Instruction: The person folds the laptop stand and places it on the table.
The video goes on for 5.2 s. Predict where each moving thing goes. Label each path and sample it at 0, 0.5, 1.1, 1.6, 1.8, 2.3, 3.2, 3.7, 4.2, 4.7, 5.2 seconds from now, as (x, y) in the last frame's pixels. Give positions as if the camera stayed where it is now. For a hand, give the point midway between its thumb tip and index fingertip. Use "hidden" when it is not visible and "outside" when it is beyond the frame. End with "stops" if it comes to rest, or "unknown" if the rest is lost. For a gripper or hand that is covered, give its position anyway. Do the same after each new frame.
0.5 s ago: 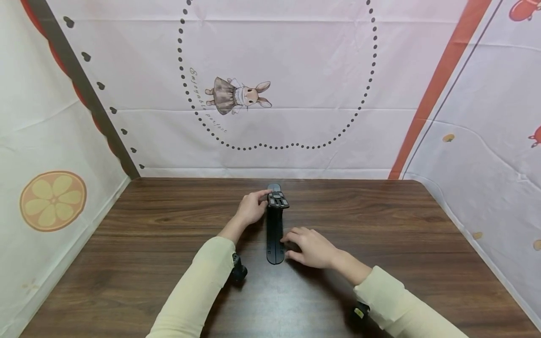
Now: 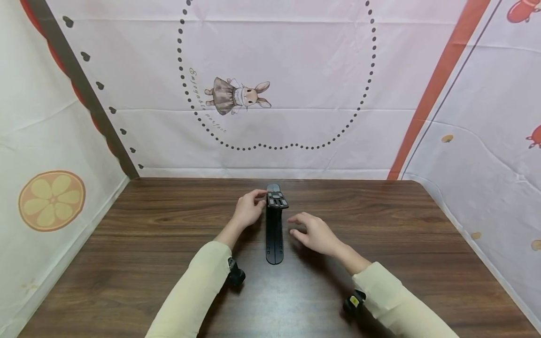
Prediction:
left hand: (263, 196) (261, 206) (266, 209) (268, 210) (268, 210) (268, 209) (268, 205) (267, 202) (263, 196) stops
right hand: (286, 228) (288, 217) (280, 211) (278, 211) (278, 210) (278, 208) (279, 206) (279, 202) stops

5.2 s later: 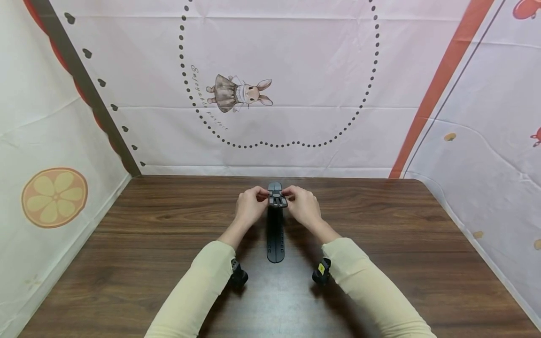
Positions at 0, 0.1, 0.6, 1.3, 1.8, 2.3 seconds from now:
left hand: (266, 196) (267, 197) (266, 203) (265, 210) (265, 214) (264, 217)
right hand: (281, 197) (281, 197) (280, 203) (280, 210) (280, 214) (280, 218)

